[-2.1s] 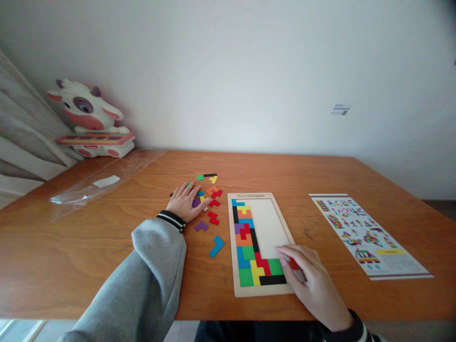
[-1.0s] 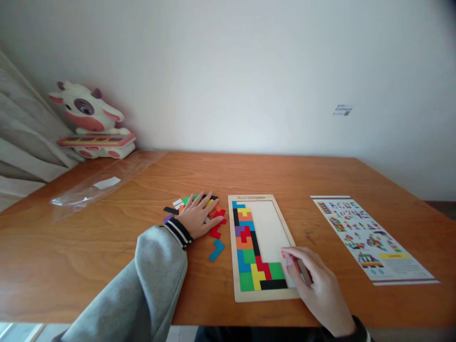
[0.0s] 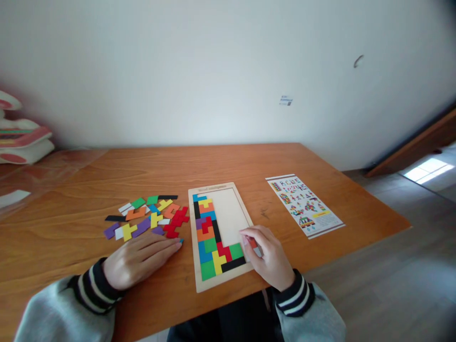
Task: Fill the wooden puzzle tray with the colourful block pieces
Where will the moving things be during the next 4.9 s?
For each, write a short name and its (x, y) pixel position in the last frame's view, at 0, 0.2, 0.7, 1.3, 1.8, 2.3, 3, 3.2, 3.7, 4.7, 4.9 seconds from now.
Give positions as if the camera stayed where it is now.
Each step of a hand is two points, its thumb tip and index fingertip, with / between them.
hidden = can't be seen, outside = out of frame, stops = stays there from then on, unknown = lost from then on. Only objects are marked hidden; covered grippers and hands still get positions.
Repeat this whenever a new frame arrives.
blue L-shaped block: (180, 241) (194, 233) (239, 234) (250, 234) (264, 229) (253, 246) (252, 252) stops
orange U-shaped block: (252, 243) (252, 243) (252, 243) (252, 243) (252, 243) (252, 243) (252, 243) (252, 243) (252, 243) (241, 226) (241, 223)
left hand: (164, 253)/(182, 247) (180, 242)/(194, 240) (227, 238)/(236, 234) (235, 249)/(239, 237) (227, 236)/(231, 236) (228, 237)/(231, 237) (229, 241)/(233, 238) (229, 240)/(232, 239) (229, 240)/(232, 240) (231, 254)/(241, 238) (232, 251)/(239, 236)
right hand: (247, 241)/(239, 236) (247, 241)/(240, 235) (246, 241)/(241, 233) (255, 238)/(258, 239) (265, 231)/(261, 219) (256, 246)/(252, 243) (248, 255)/(247, 247) (248, 256)/(248, 249) (249, 254)/(243, 248) stops

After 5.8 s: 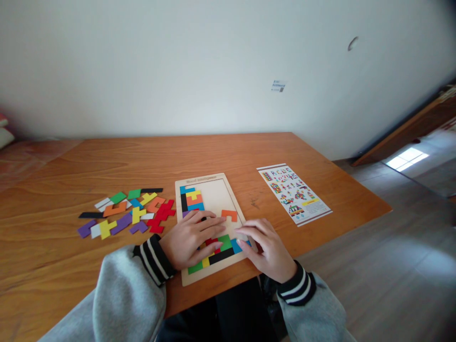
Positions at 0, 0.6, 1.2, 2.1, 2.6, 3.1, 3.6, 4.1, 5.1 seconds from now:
red zigzag block: (155, 226) (155, 226) (155, 226) (152, 228) (155, 229) (187, 224) (241, 231) (239, 226) (240, 223)
left hand: (219, 243)/(228, 229) (219, 244)/(229, 228) (219, 242)/(227, 223) (154, 236)/(158, 217) (151, 232)/(163, 222) (177, 228)/(188, 222) (234, 239)/(245, 230) (220, 229)/(227, 227) (225, 233)/(233, 230)
right hand: (239, 243)/(234, 236) (238, 246)/(230, 231) (236, 248)/(228, 231) (241, 245)/(234, 229) (241, 244)/(235, 229) (241, 244)/(235, 229) (238, 236)/(236, 231) (243, 233)/(241, 226) (245, 229)/(240, 218)

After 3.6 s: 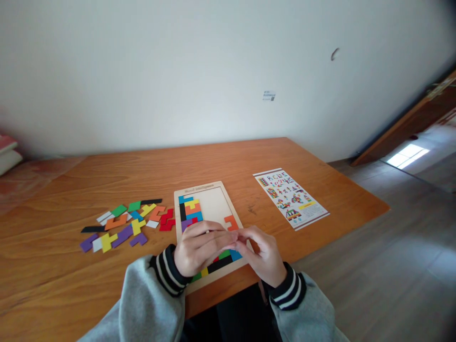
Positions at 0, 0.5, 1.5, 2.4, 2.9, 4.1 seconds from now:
left hand: (230, 246)/(239, 236) (217, 236)/(224, 235) (222, 240)/(230, 237) (225, 244)/(233, 238) (225, 247)/(234, 236) (155, 226)/(150, 219)
right hand: (235, 243)/(232, 238) (240, 240)/(237, 233) (242, 235)/(236, 225) (238, 244)/(227, 239) (243, 242)/(232, 228) (241, 242)/(233, 233)

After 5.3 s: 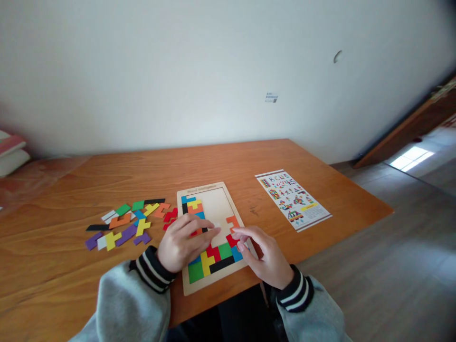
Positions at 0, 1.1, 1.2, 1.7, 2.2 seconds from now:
small white block: (217, 225) (238, 235) stops
left hand: (211, 236)/(221, 231) (233, 252)/(238, 245) stops
right hand: (241, 246)/(233, 232) (245, 236)/(239, 232) (246, 237)/(238, 232) (245, 242)/(237, 233) (244, 243)/(237, 237)

